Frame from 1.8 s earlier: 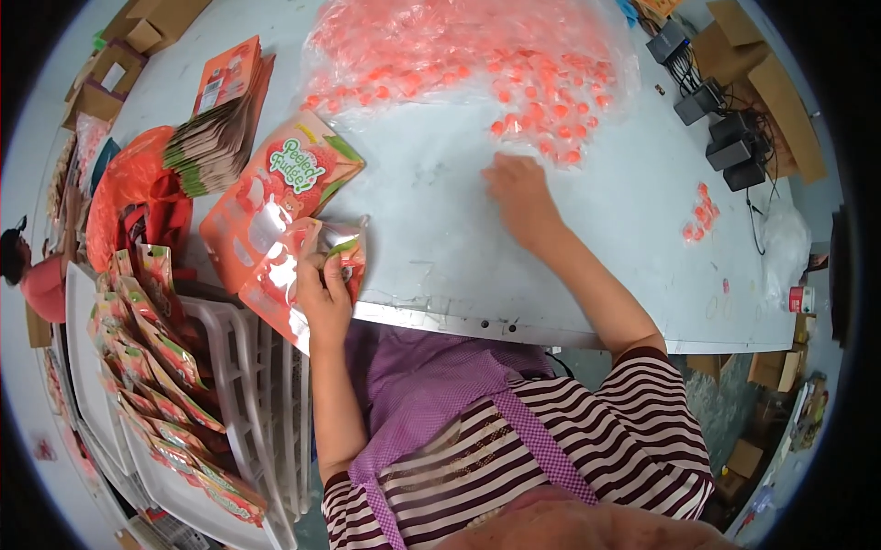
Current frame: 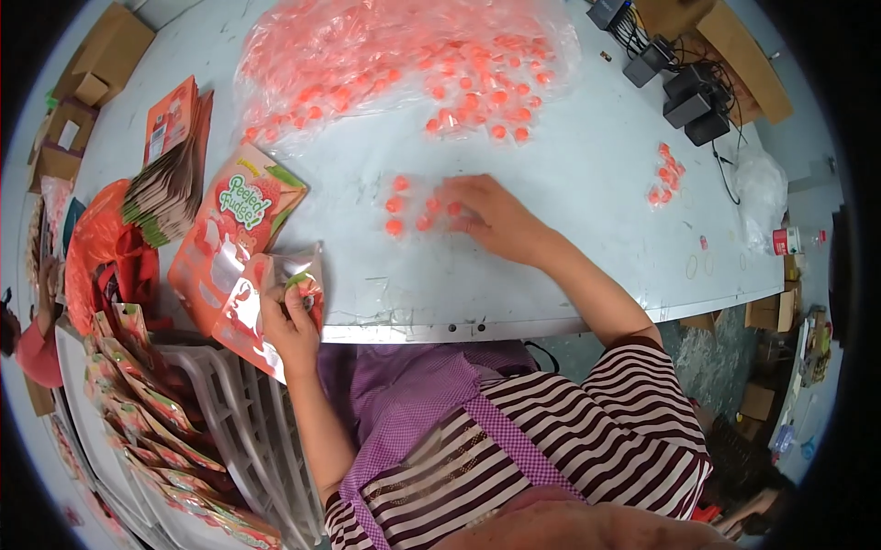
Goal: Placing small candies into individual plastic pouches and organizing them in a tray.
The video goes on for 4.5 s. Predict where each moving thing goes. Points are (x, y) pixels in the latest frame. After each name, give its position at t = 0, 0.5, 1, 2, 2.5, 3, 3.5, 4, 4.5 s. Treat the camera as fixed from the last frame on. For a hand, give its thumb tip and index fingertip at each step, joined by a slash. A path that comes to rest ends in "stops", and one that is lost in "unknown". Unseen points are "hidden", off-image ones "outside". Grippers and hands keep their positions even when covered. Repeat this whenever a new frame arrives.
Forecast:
bunch of wrapped pink candies: (420, 209) (398, 220) stops
right hand: (460, 217)/(445, 191) (494, 192)/(490, 166) (511, 159)/(509, 134) (469, 119)/(458, 103) (479, 121)/(475, 98) (473, 142)/(466, 121) (480, 138)/(470, 121) (485, 138)/(462, 120) (488, 152)/(462, 138)

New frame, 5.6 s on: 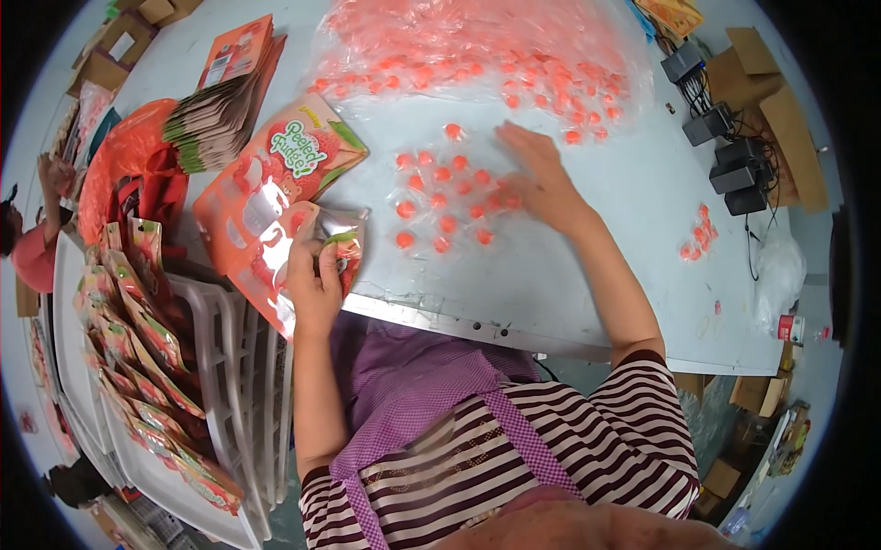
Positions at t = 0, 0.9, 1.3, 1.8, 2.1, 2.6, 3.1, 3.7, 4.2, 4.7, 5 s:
orange candy pouch: (306, 265) (305, 267) (309, 255) (325, 244) (336, 241) (341, 274) (322, 255) (354, 246) (357, 260) (355, 271) (294, 272)
bunch of wrapped pink candies: (452, 199) (438, 200) (421, 190) (409, 204) (390, 195) hidden hidden hidden hidden hidden hidden
bunch of wrapped pink candies: hidden hidden hidden hidden hidden (433, 171) (419, 190) (438, 154) (396, 191) hidden hidden
left hand: (327, 245)/(321, 249) (325, 251)/(323, 250) (357, 248)/(351, 240) (378, 239)/(374, 230) (393, 235)/(388, 227) (362, 239)/(362, 240) (294, 254)/(293, 254) (379, 233)/(376, 225) (391, 221)/(384, 212) (341, 233)/(345, 233) (260, 274)/(259, 274)
right hand: (507, 181)/(496, 137) (461, 220)/(465, 203) (430, 164)/(424, 173) (394, 217)/(408, 206) (390, 185)/(392, 177) (379, 282)/(363, 247) (408, 189)/(408, 141) (418, 160)/(422, 160) (414, 173)/(405, 171) (387, 296)/(368, 246) (452, 249)/(430, 187)

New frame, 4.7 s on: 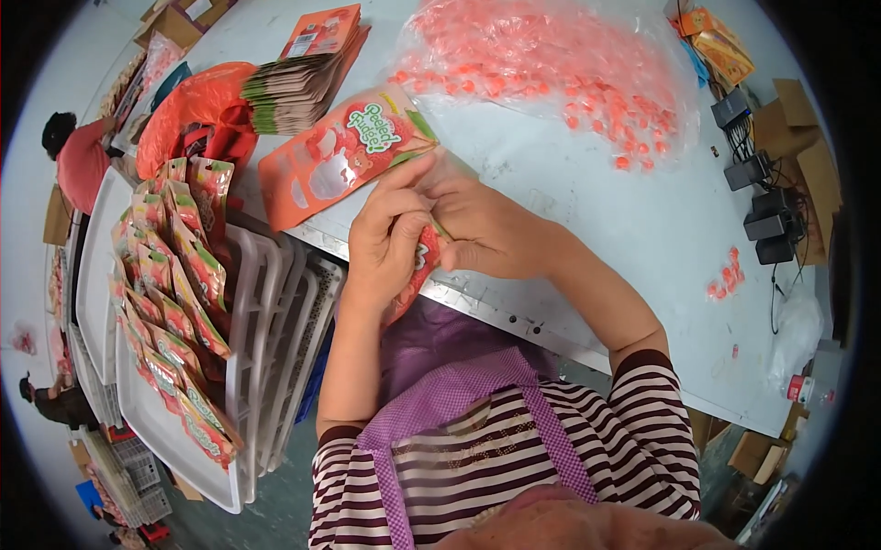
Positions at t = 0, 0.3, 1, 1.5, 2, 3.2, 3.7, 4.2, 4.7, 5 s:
orange candy pouch: (416, 241) (357, 229) (419, 222) (461, 225) (446, 281) (379, 275) (380, 300) (386, 312) (393, 324) (405, 354)
bunch of wrapped pink candies: hidden (470, 228) (518, 149) (481, 138) hidden hidden hidden hidden hidden hidden
left hand: (410, 204)/(413, 205) (329, 224)/(329, 223) (402, 228)/(400, 222) (449, 203)/(449, 198) (455, 262)/(461, 270) (361, 314)/(347, 287) (338, 314)/(326, 298) (364, 326)/(354, 312) (379, 346)/(366, 333) (401, 353)/(388, 342)
right hand: (446, 262)/(430, 222) (504, 239)/(491, 183) (513, 124)/(507, 146) (486, 102)/(475, 103) (472, 321)/(452, 293) (420, 239)/(425, 237) (434, 227)/(435, 230) (425, 270)/(415, 249) (426, 295)/(418, 272) (432, 317)/(422, 317)

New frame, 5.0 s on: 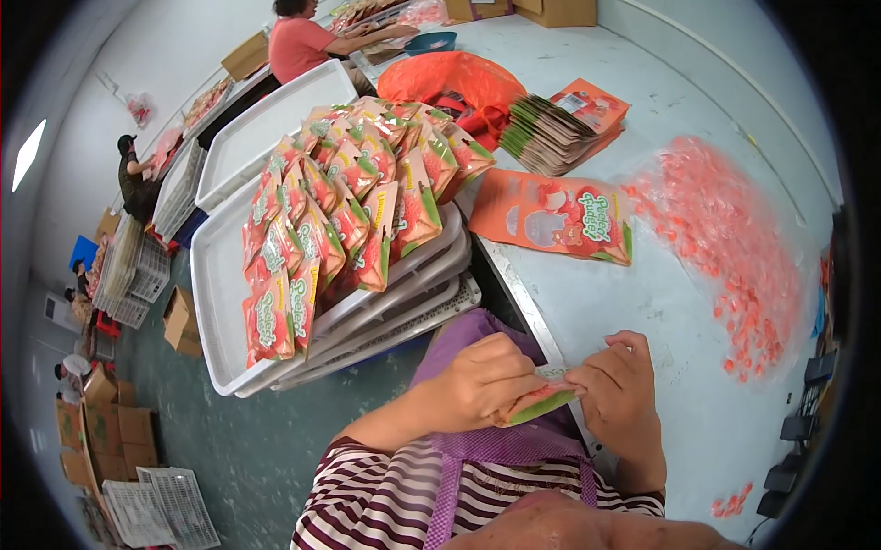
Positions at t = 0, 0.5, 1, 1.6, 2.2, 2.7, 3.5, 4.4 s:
orange candy pouch: (540, 396) (512, 382) (254, 296) (253, 259) (276, 249) stops
orange candy pouch: (553, 214) (553, 214) (553, 214) (553, 214) (554, 220) (552, 312) (573, 306) (522, 327)
left hand: (533, 394)/(542, 379) (463, 391)/(480, 372) (255, 285)/(245, 265) (258, 257)/(261, 243) (228, 288)/(220, 278) (515, 316)/(500, 274) (499, 299)/(476, 262) (515, 370)/(534, 372)
right hand: (575, 384)/(575, 379) (588, 375)/(598, 356) (602, 344)/(607, 329) (593, 321)/(592, 307) (586, 272)/(606, 241) (579, 364)/(580, 343) (607, 345)/(601, 354) (577, 358)/(594, 364)

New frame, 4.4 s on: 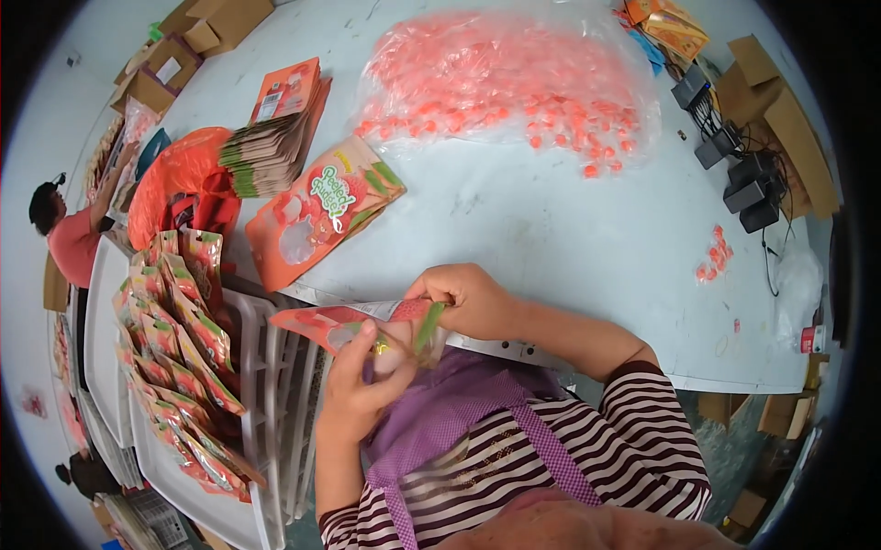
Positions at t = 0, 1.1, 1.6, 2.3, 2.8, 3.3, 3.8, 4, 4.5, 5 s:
orange candy pouch: (365, 330) (369, 305) (370, 297) stops
bunch of wrapped pink candies: hidden (471, 110) (500, 202) (513, 227) (515, 252) (475, 301) (470, 294) (464, 301) (463, 302) (458, 273)
left hand: (388, 370)/(398, 362) (393, 305)/(387, 285) (391, 293)/(387, 287) stops
right hand: (425, 315)/(443, 305) (452, 95)/(465, 87) (491, 188)/(488, 173) (546, 282)/(548, 260) (516, 290)/(518, 249) (466, 328)/(463, 287) (500, 283)/(496, 253) (490, 293)/(481, 262) (484, 265)/(478, 231) (463, 267)/(461, 231)

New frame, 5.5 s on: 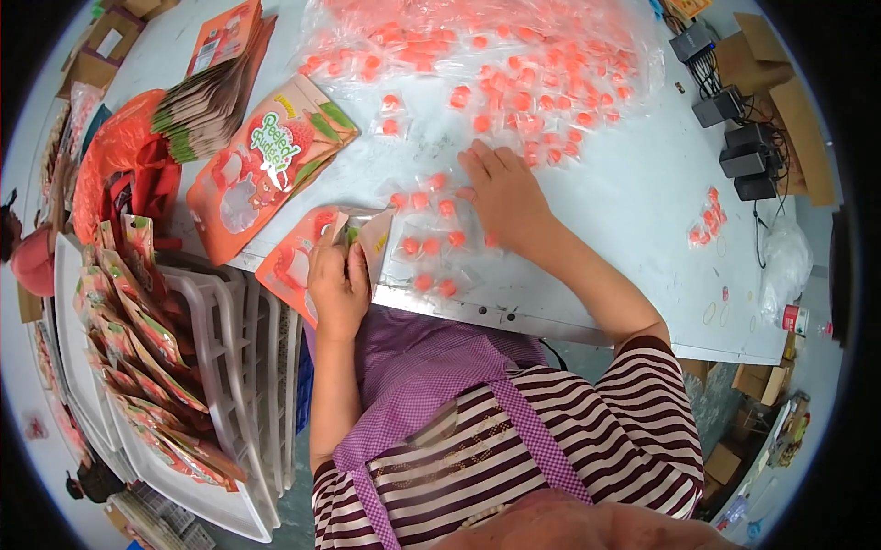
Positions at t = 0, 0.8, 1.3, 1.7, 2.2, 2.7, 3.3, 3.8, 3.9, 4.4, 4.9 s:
bunch of wrapped pink candies: (435, 234) (435, 234) (435, 234) (435, 234) (435, 234) (435, 234) (435, 234) (457, 214) (458, 208) (478, 198) (510, 187)
right hand: (465, 193)/(465, 157) (505, 210)/(495, 181) (499, 190)/(494, 159) (489, 192)/(487, 163) (451, 187)/(450, 150) (520, 187)/(520, 157) (496, 195)/(487, 162) (460, 237)/(442, 168) (462, 246)/(436, 174) (465, 223)/(463, 194) (478, 167)/(491, 163)

